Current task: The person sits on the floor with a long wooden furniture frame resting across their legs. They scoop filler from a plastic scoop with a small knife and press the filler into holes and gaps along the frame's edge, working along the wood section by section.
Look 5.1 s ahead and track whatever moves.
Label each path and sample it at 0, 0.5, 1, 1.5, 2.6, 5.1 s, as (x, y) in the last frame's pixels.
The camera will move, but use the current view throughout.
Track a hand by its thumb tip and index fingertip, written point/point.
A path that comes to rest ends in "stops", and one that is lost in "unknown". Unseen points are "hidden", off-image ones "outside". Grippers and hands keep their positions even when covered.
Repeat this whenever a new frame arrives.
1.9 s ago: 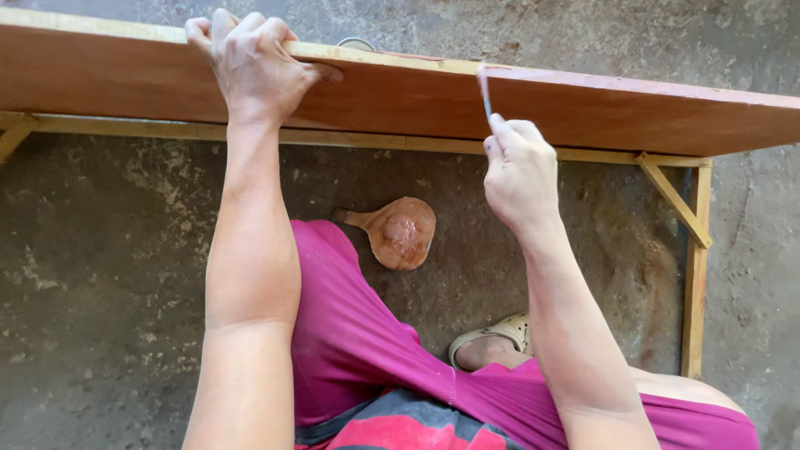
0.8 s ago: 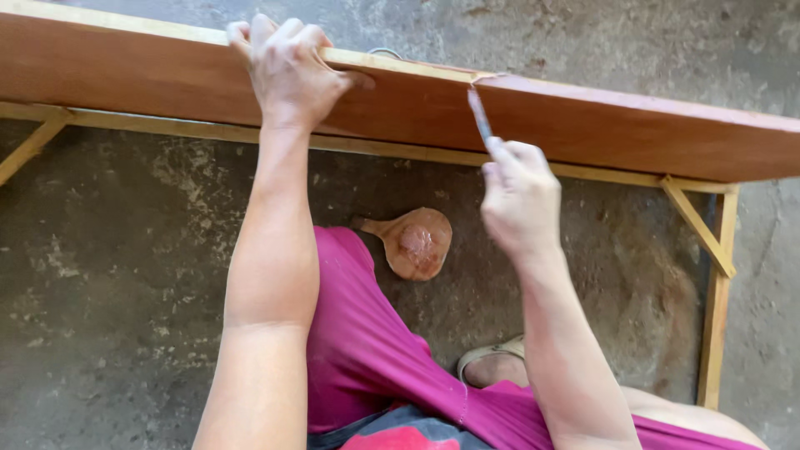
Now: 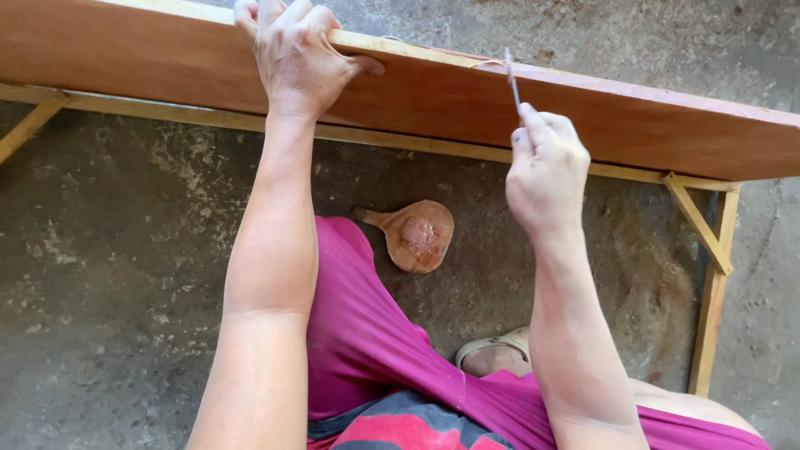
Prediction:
small metal putty knife: (515, 90) (507, 95) (467, 100) (490, 108) (467, 101) (411, 68)
left hand: (376, 66)/(331, 40) (377, 67)/(334, 40) (376, 66)/(332, 46) (377, 69)/(334, 45) (379, 69)/(335, 41) (352, 50)/outside
right hand: (512, 134)/(513, 110) (503, 128)/(501, 105) (462, 153)/(474, 118) (486, 137)/(480, 130) (479, 140)/(482, 122) (412, 120)/(413, 88)

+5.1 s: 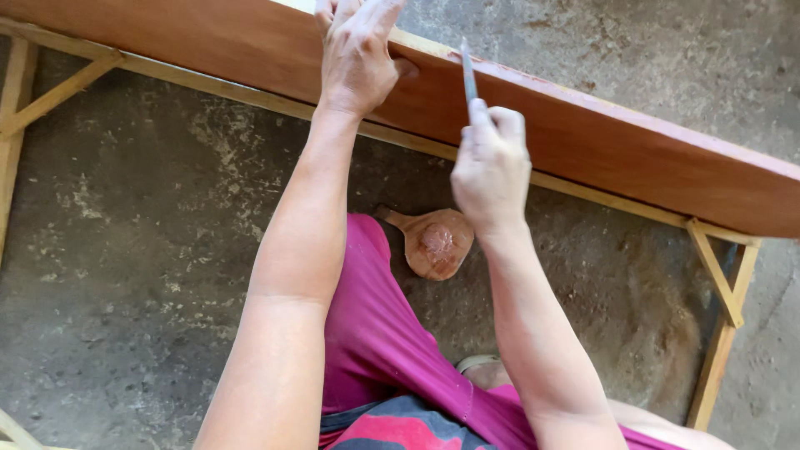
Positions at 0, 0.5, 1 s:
small metal putty knife: (470, 81) (444, 84) (591, 126)
left hand: (410, 55)/outside (411, 55)/outside (408, 68)/(404, 6)
right hand: (462, 132)/(468, 101) (450, 131)/(451, 103) (575, 171)/(588, 146)

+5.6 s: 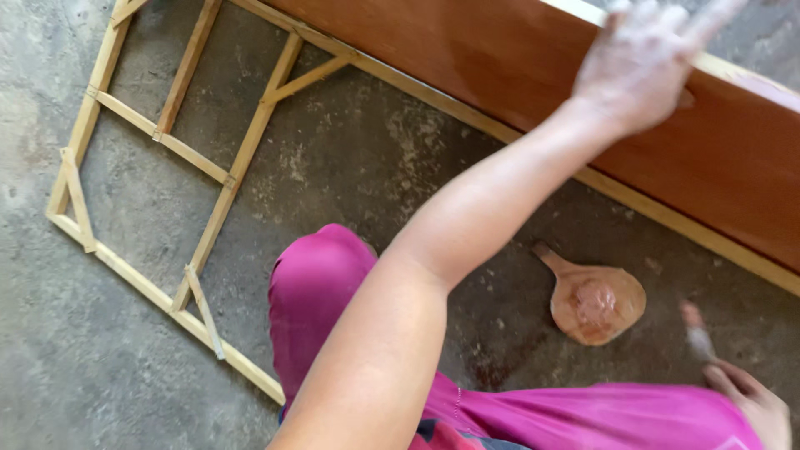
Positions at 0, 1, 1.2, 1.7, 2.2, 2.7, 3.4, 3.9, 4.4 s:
small metal putty knife: (700, 341) outside outside outside outside outside outside (719, 184) (699, 169)
left hand: (676, 39)/outside outside outside outside outside outside (484, 48)/(488, 23) (494, 32)/(495, 33) (504, 50)/(495, 29)
right hand: (696, 350)/(696, 337) (694, 4)/(675, 18) (688, 47)/(665, 68) (648, 38)/(637, 52) (635, 22)/(627, 40) (653, 63)/(629, 72) (633, 2)/(626, 10) (702, 228)/(732, 206) (679, 224)/(712, 196)

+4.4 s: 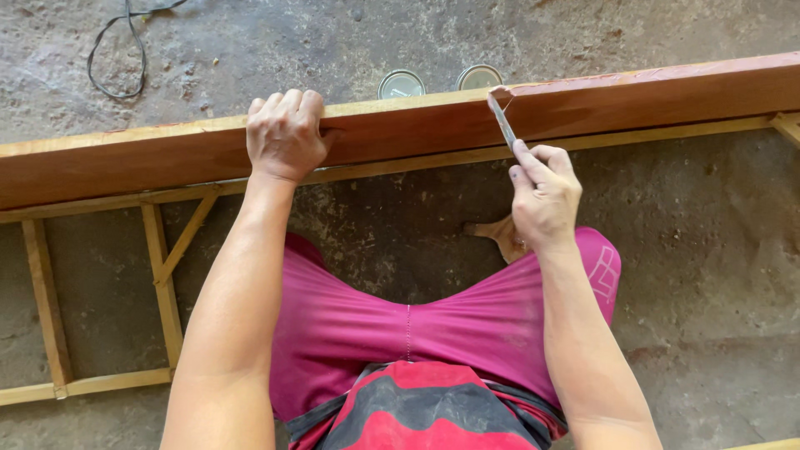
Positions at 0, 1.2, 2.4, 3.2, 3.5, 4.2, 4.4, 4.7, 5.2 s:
small metal putty knife: (504, 125) (497, 125) (486, 105) (500, 110) (460, 121) (423, 138) (437, 129) (409, 140) (399, 138)
right hand: (519, 163)/(523, 137) (520, 155)/(516, 132) (501, 144)/(496, 120) (511, 140)/(506, 118) (477, 159)/(472, 137) (448, 170)/(441, 151) (459, 161)/(453, 141) (432, 175)/(428, 150) (428, 167)/(421, 146)

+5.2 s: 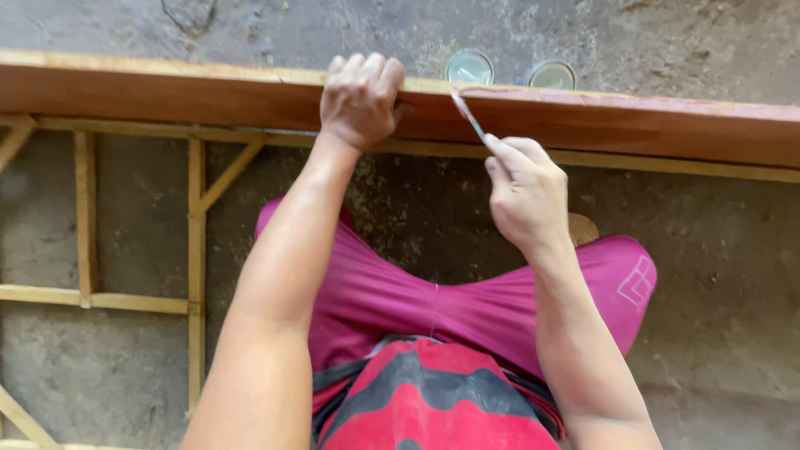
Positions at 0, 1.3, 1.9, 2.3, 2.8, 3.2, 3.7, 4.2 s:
small metal putty knife: (472, 121) (539, 115) (483, 109) (470, 108) (447, 111) (502, 127) (547, 115) (570, 125)
left hand: (398, 91)/(389, 86) (407, 94)/(391, 86) (400, 91)/(391, 84) (404, 93)/(392, 84) (405, 97)/(392, 85) (407, 98)/(391, 86) stops
right hand: (495, 157)/(494, 134) (540, 157)/(540, 134) (488, 152)/(489, 126) (473, 155)/(473, 128) (468, 153)/(464, 124) (519, 160)/(524, 140) (543, 155)/(547, 132) (579, 159)/(582, 140)

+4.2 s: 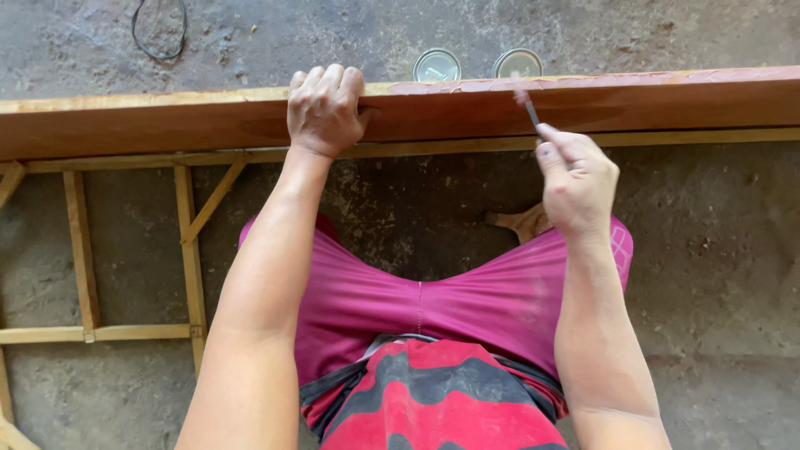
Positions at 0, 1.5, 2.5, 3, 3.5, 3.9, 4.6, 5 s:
small metal putty knife: (530, 110) (568, 105) (455, 126) (349, 80) (245, 35) (259, 38) (293, 45) (315, 50)
left hand: (375, 107)/(352, 93) (377, 106)/(352, 93) (359, 84)/(351, 75) (378, 128)/(360, 87) (359, 220)/(377, 173) (171, 419)/(169, 410) outside (155, 371)/(134, 383)
right hand: (543, 142)/(543, 123) (574, 142)/(573, 121) (442, 162)/(446, 152) (309, 87)/(299, 63) (289, 69)/(288, 39) (297, 71)/(298, 43) (333, 66)/(327, 72) (317, 66)/(313, 60)

